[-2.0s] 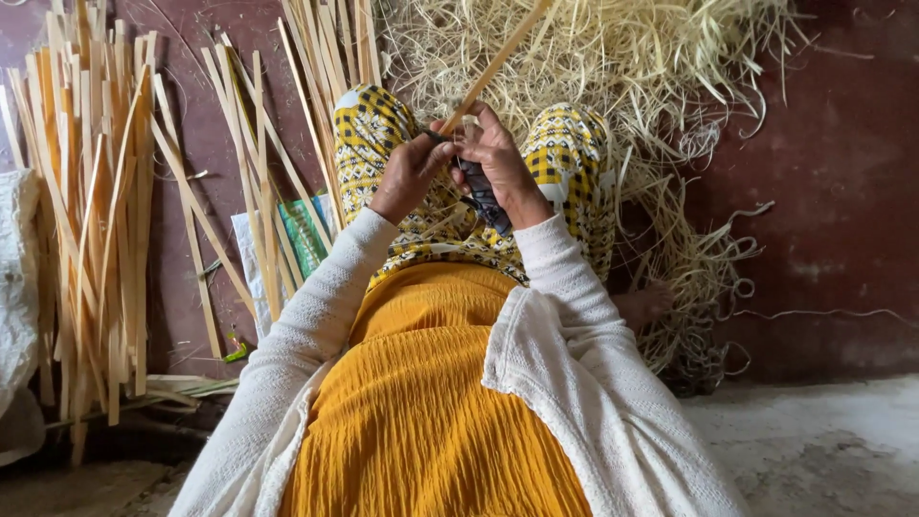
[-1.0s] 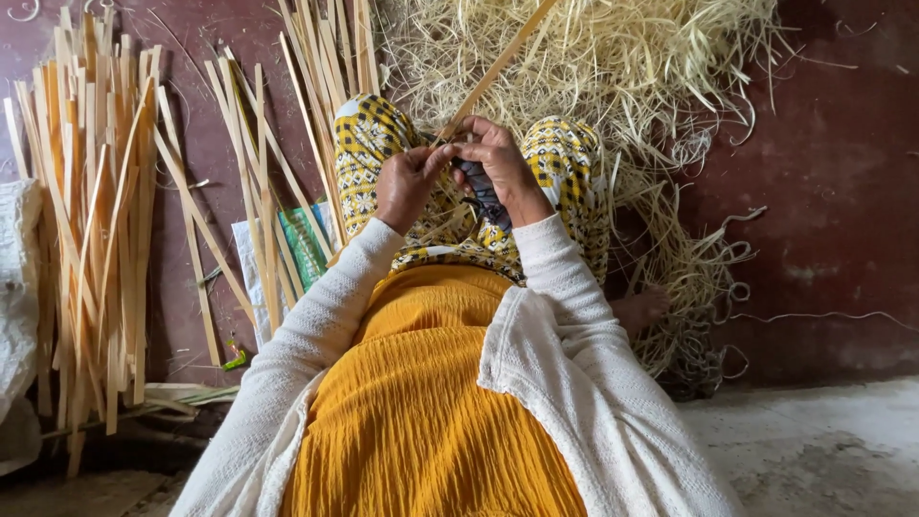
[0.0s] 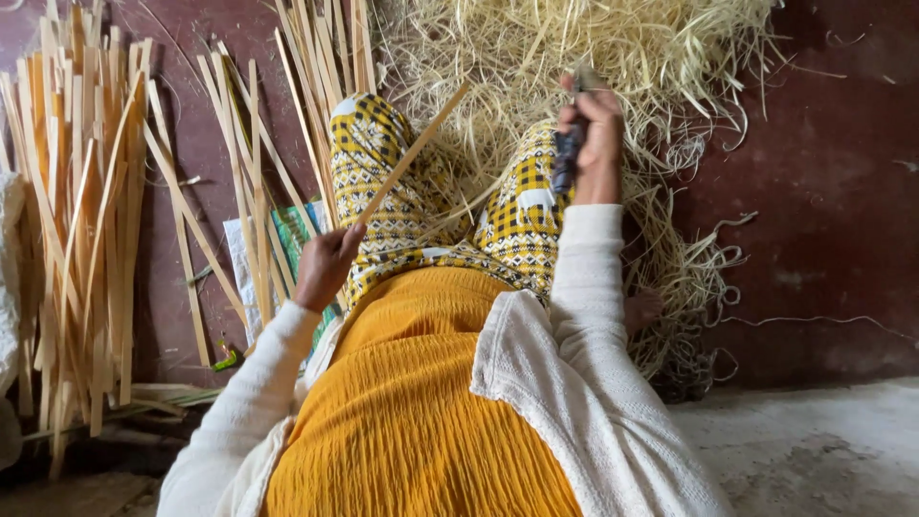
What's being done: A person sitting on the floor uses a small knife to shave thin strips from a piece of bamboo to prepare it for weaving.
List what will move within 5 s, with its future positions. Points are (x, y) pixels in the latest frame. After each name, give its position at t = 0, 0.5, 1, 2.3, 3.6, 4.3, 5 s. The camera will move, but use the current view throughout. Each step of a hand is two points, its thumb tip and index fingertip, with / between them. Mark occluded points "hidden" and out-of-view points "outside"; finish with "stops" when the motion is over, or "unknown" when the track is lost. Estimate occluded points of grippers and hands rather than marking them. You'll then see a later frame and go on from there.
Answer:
small knife with dark wrapped handle: (572, 136) (475, 181) (477, 185) (516, 157) (479, 187) (476, 190) (485, 183)
thin bamboo strip: (391, 181) (446, 117) (450, 122) (445, 164) (443, 135) (442, 145) (445, 155)
left hand: (361, 230)/(359, 259) (436, 166)/(445, 167) (449, 155)/(451, 160) (429, 194)/(413, 232) (442, 170)/(451, 156) (449, 161)/(446, 171) (444, 173)/(416, 204)
right hand: (581, 89)/(586, 64) (458, 155)/(452, 119) (454, 151)/(449, 116) (503, 122)/(501, 102) (462, 159)/(452, 112) (456, 156)/(450, 135) (466, 154)/(462, 132)

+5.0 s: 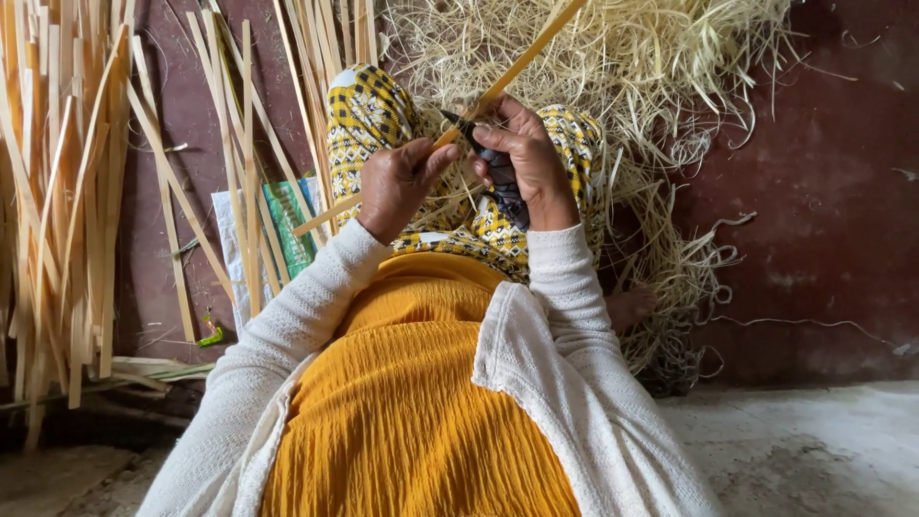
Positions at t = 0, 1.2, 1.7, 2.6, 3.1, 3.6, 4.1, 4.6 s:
small knife with dark wrapped handle: (495, 165) (498, 162) (488, 170) (494, 166) (525, 145) (542, 139) (602, 125) (483, 167)
thin bamboo strip: (455, 132) (441, 111) (456, 111) (454, 119) (462, 131) (451, 152) (400, 177) (459, 105)
left hand: (453, 152)/(422, 182) (435, 132)/(452, 125) (462, 136)/(470, 124) (466, 132)/(465, 135) (452, 150)/(458, 157) (425, 195)/(431, 195) (372, 217)/(378, 218) (435, 135)/(438, 132)
right hand: (478, 133)/(476, 110) (483, 130)/(486, 73) (470, 132)/(469, 98) (479, 124)/(482, 114) (516, 101)/(518, 88) (538, 96)/(537, 70) (632, 75)/(632, 47) (462, 127)/(457, 102)

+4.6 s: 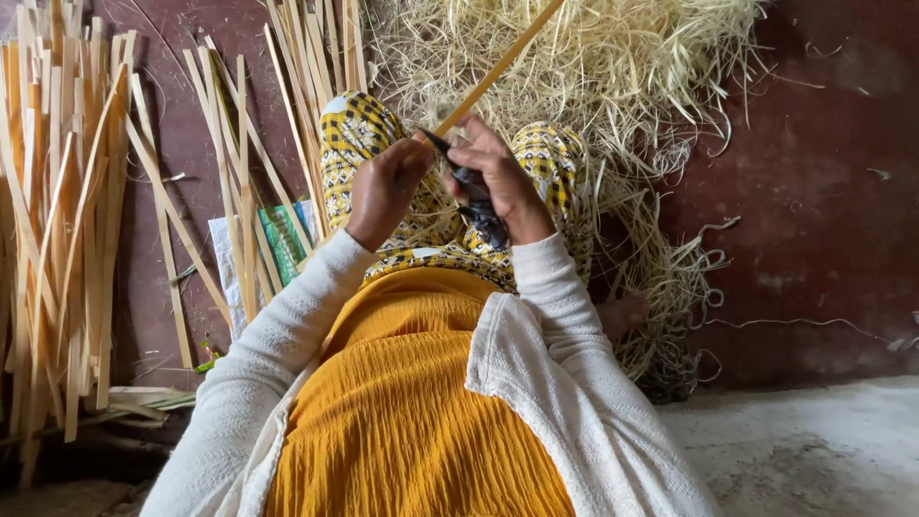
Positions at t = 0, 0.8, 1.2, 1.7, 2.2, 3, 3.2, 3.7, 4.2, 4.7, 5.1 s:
small knife with dark wrapped handle: (470, 184) (499, 172) (523, 162) (536, 158) (511, 174) (488, 187) (495, 183) (527, 171) (545, 163) (520, 175) (465, 201)
thin bamboo strip: (444, 128) (455, 148) (437, 185) (419, 216) (400, 165) (434, 163) (438, 163) (415, 204) (400, 221) (389, 172) (430, 157)
left hand: (423, 157)/(426, 154) (432, 185)/(437, 183) (420, 219)/(425, 216) (401, 250)/(406, 239) (386, 186)/(386, 185) (416, 187)/(420, 183) (414, 200)/(417, 196) (391, 235)/(394, 229) (381, 249)/(383, 240) (384, 192)/(396, 192) (423, 169)/(427, 182)
right hand: (448, 147)/(442, 125) (480, 136)/(486, 122) (512, 116)/(508, 101) (533, 120)/(522, 97) (493, 144)/(475, 98) (465, 152)/(464, 138) (476, 152)/(470, 129) (516, 136)/(517, 120) (539, 125)/(542, 115) (504, 136)/(494, 103) (439, 166)/(433, 150)

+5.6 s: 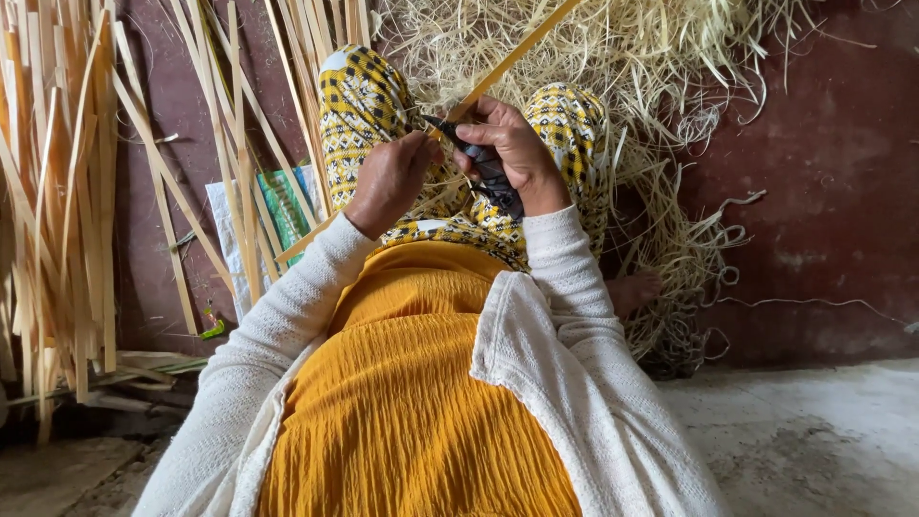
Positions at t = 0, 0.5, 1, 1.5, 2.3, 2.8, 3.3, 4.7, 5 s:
small knife with dark wrapped handle: (484, 162) (513, 151) (535, 143) (578, 128) (487, 162) (512, 149) (577, 128) (548, 137) (548, 140)
thin bamboo strip: (442, 126) (441, 149) (420, 183) (387, 184) (435, 146) (427, 179) (327, 200) (221, 156) (221, 156)
bunch of bamboo strips: (306, 57) (306, 57) (306, 57) (306, 57) (306, 57) (306, 57) (306, 57) (306, 57) (242, 86)
left hand: (429, 139)/(437, 160) (427, 173)/(428, 192) (400, 207)/(406, 223) (366, 217)/(375, 232) (424, 173)/(430, 192) (412, 208)/(419, 230) (323, 212)/(342, 221) (348, 180)/(336, 143) (343, 167)/(328, 128)
right hand: (457, 129)/(462, 119) (495, 118)/(487, 98) (522, 105)/(521, 93) (585, 80)/(594, 44) (464, 133)/(459, 114) (492, 112)/(487, 96) (585, 81)/(585, 58) (547, 89)/(560, 81) (545, 92)/(556, 85)

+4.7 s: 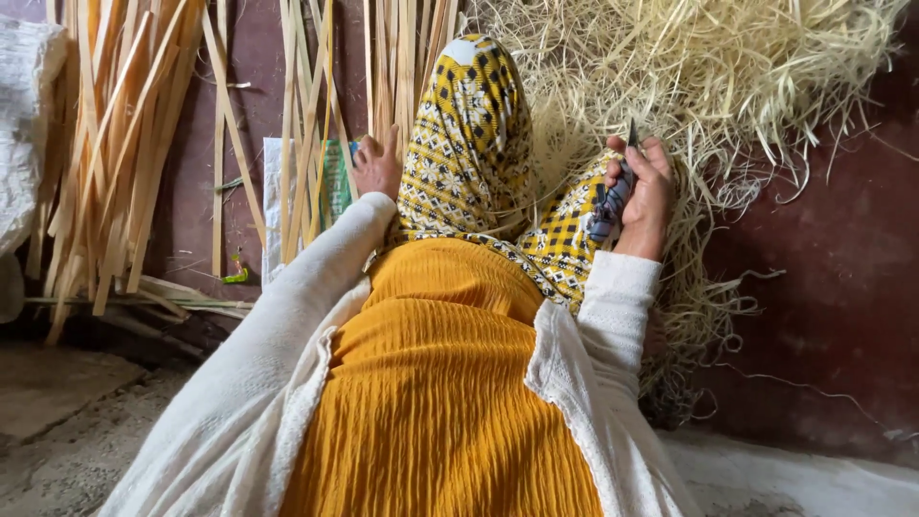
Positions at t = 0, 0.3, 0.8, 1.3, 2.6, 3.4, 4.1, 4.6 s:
small knife with dark wrapped handle: (616, 187) (614, 189) (614, 190) (607, 181) (605, 176) (607, 168) (570, 179) (576, 179)
flat bamboo strip: hidden hidden hidden hidden hidden hidden (464, 121) (524, 166)
bunch of bamboo strips: (395, 79) (401, 71) (387, 84) (376, 69) (378, 63) (380, 40) (417, 102) (417, 102)
left hand: (396, 164)/(396, 125) (395, 150)/(393, 109) (384, 121)/(381, 91) (379, 121)/(364, 93) (371, 79)/(368, 86) (377, 59)/(380, 65) (446, 141)/(453, 140) (482, 195)/(493, 194)
right hand: (630, 142)/(645, 139) (626, 144)/(637, 141) (626, 153)/(631, 143) (621, 136)/(627, 137) (619, 134)/(623, 120) (618, 134)/(622, 115) (570, 139)/(563, 123) (576, 143)/(568, 134)

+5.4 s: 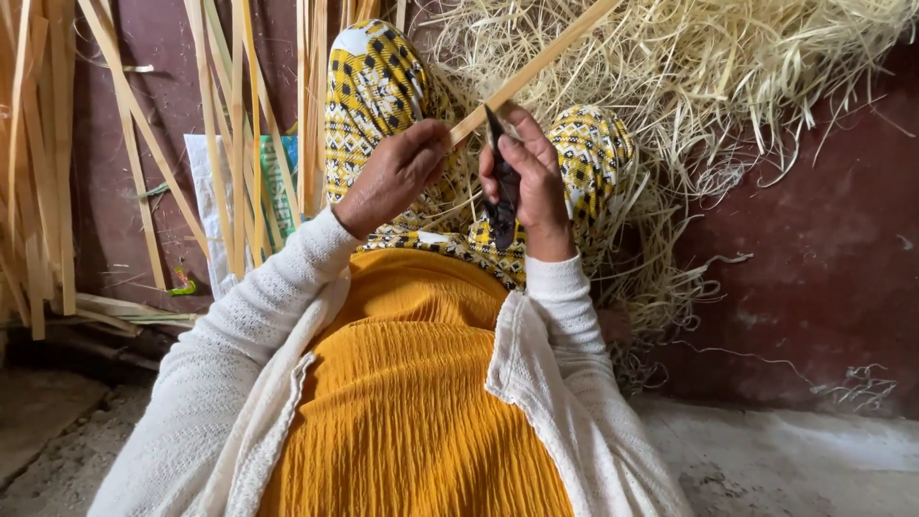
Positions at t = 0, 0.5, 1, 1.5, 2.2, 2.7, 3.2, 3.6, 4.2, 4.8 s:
small knife with dark wrapped handle: (504, 175) (484, 198) (484, 196) (484, 195) (540, 168) (569, 168) (480, 190) stops
flat bamboo strip: (481, 115) (500, 117) (504, 123) (497, 134) (462, 168) (421, 148) (465, 136) (451, 143) stops
left hand: (438, 146)/(455, 138) (465, 173)/(467, 130) (471, 168)/(469, 128) (473, 167)/(466, 144) (429, 195)/(426, 176) (412, 171)/(402, 189) (459, 156)/(454, 177) (463, 160)/(448, 174) (458, 163)/(439, 171) (462, 156)/(436, 179)
right hand: (503, 135)/(490, 114) (481, 161)/(482, 120) (482, 162)/(482, 127) (480, 163)/(472, 150) (560, 137)/(551, 143) (593, 119)/(593, 82) (467, 156)/(461, 110) (472, 153)/(474, 113) (464, 154)/(464, 116) (471, 152)/(467, 137)

